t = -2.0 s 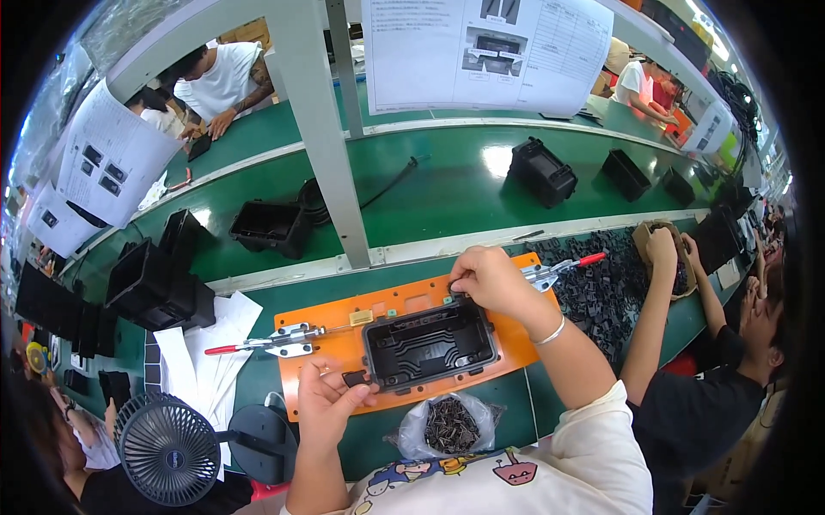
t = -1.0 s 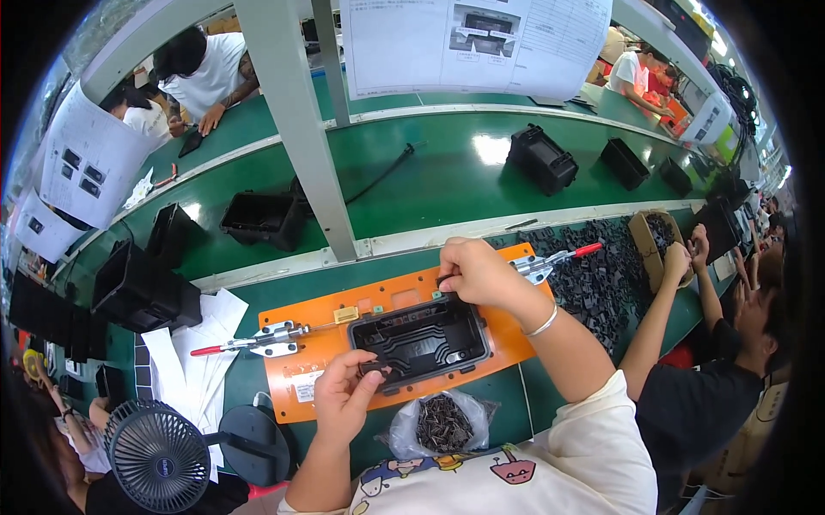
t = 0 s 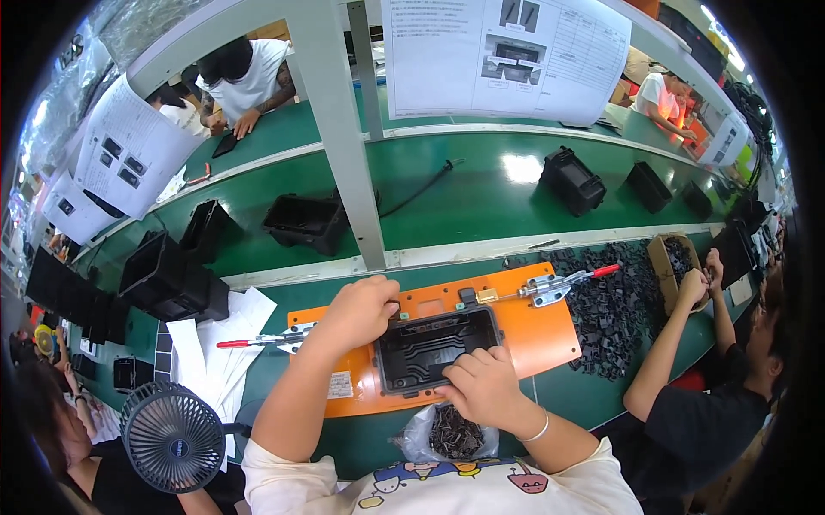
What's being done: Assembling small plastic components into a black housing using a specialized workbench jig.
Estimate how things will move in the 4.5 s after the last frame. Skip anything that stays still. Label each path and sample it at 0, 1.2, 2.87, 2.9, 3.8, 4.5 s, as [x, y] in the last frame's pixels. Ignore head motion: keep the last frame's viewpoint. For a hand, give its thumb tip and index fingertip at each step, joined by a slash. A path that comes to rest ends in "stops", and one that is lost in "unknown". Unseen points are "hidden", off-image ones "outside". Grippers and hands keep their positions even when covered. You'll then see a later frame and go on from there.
left hand: [392, 305]/[390, 301] [391, 305]/[388, 293] [387, 376]/[387, 372] [376, 357]/[376, 352] [470, 316]/[457, 298] [472, 319]/[456, 298]
right hand: [445, 392]/[451, 377] [444, 391]/[450, 378] [515, 307]/[518, 286] [518, 309]/[521, 288] [621, 255]/[609, 255] [516, 271]/[512, 258]

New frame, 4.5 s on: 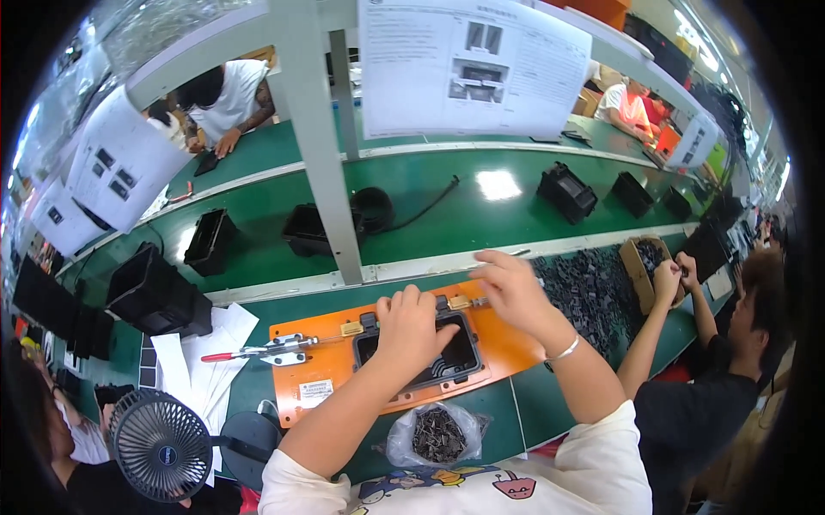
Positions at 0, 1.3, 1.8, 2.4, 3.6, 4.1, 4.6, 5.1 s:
black plastic housing: [428, 353] [428, 353] [428, 353] [418, 357] [446, 360] [434, 354] [508, 205] [522, 181]
black plastic housing: [312, 230] [312, 230] [312, 230] [312, 230] [312, 230] [312, 230] [312, 230] [376, 221]
small black plastic latch: [441, 304] [441, 304] [441, 304] hidden [498, 296] [451, 311] hidden hidden
small black plastic latch: [367, 321] [367, 321] [367, 321] [367, 321] [390, 317] [371, 318] hidden hidden
red-handled toggle clamp: [266, 351] [283, 334] [272, 350] stops
left hand: [447, 328]/[430, 308] [286, 307]/[281, 325] [329, 319]/[321, 328] [358, 367]/[338, 374] [391, 378]/[370, 381] [382, 364]/[370, 365] [415, 374]/[398, 363] [417, 373]/[399, 360]
right hand: [488, 280]/[483, 267] [379, 342]/[388, 325] [378, 339]/[388, 319] [422, 330]/[442, 302] [502, 336]/[532, 344] [479, 351]/[512, 360] [521, 214]/[527, 223] [397, 262]/[394, 237]

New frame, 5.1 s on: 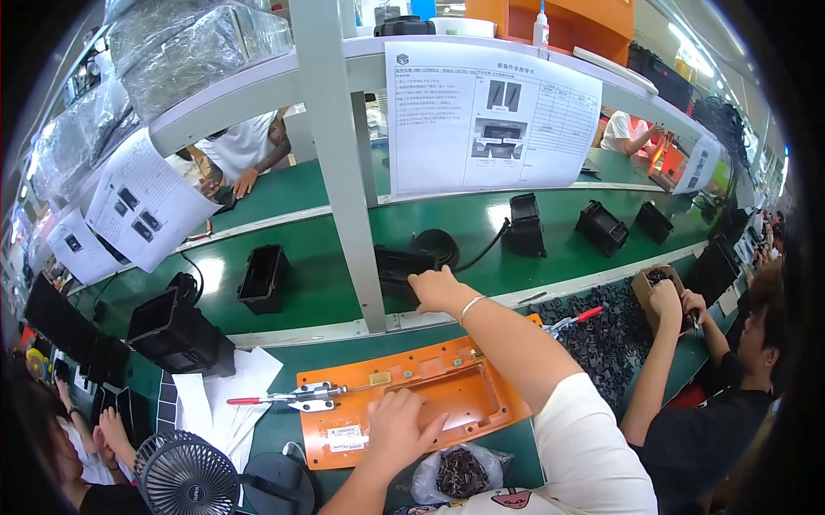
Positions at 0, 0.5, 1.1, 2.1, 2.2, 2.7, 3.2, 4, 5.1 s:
black plastic housing: [404, 274] [472, 346] [440, 430] [449, 400] [451, 399] [449, 400] [441, 400] stops
small black plastic latch: hidden hidden hidden hidden hidden [594, 360] [483, 416] [452, 435] [461, 345]
left hand: [443, 416]/[425, 404] [445, 425]/[414, 385] [348, 382]/[401, 366] [386, 424]/[384, 390] [396, 422]/[392, 391] [393, 421]/[393, 394] [466, 452]/[473, 431] [440, 459]/[448, 451] [443, 419]/[435, 412]
right hand: [419, 309]/[416, 285] [505, 392]/[501, 374] [480, 447]/[473, 444] [548, 379]/[557, 366] [580, 381]/[590, 365] [583, 368]/[590, 354] [477, 430]/[470, 406] [458, 439]/[457, 428] [462, 349]/[459, 342]

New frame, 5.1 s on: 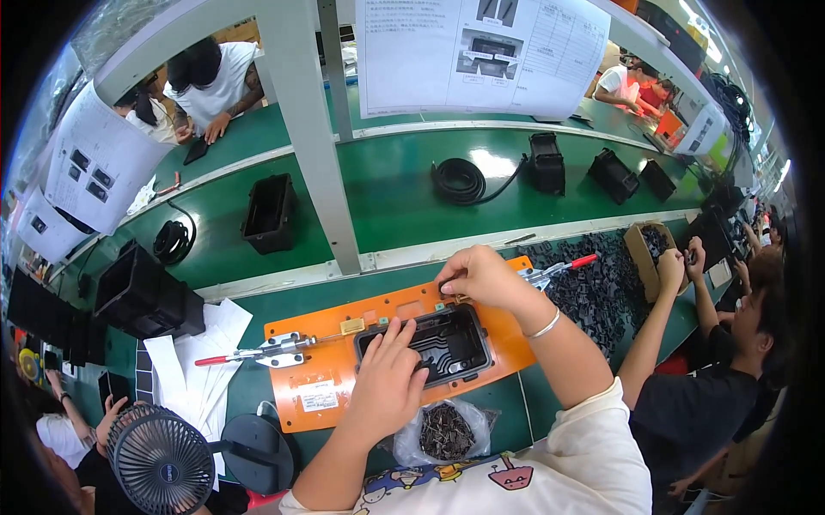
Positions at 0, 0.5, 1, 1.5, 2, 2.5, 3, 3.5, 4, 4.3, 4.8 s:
small black plastic latch: hidden hidden [394, 357] [378, 305] [371, 314] stops
left hand: [423, 372]/[414, 364] [422, 372]/[413, 364] [396, 364]/[389, 359] [442, 395]/[418, 362] [444, 392]/[420, 361] [443, 394]/[417, 363] [450, 441]/[450, 427] [434, 442]/[437, 436] [401, 418]/[407, 407] [343, 338]/[344, 327] [337, 347]/[345, 321]
right hand: [443, 293]/[440, 285] [444, 302]/[442, 287] [400, 378]/[398, 353] [381, 301]/[380, 291] [371, 315]/[378, 301] [373, 324]/[381, 306] [436, 398]/[443, 388] [460, 432]/[457, 428] [458, 438]/[455, 431] [474, 298]/[474, 291] [484, 313]/[477, 292]

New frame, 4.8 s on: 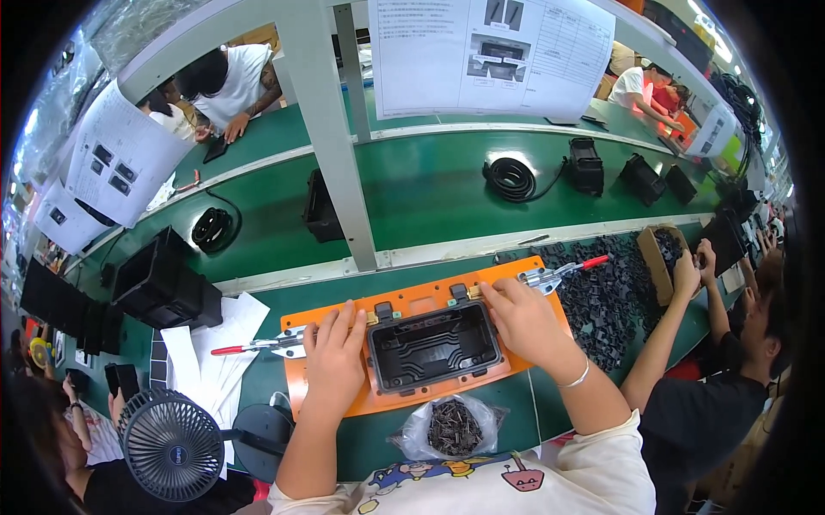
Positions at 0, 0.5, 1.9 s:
left hand: [351, 341]/[360, 315] [454, 311]/[443, 259] [462, 312]/[444, 299]
right hand: [496, 311]/[489, 290] [608, 259]/[619, 262] [609, 199]/[598, 217]

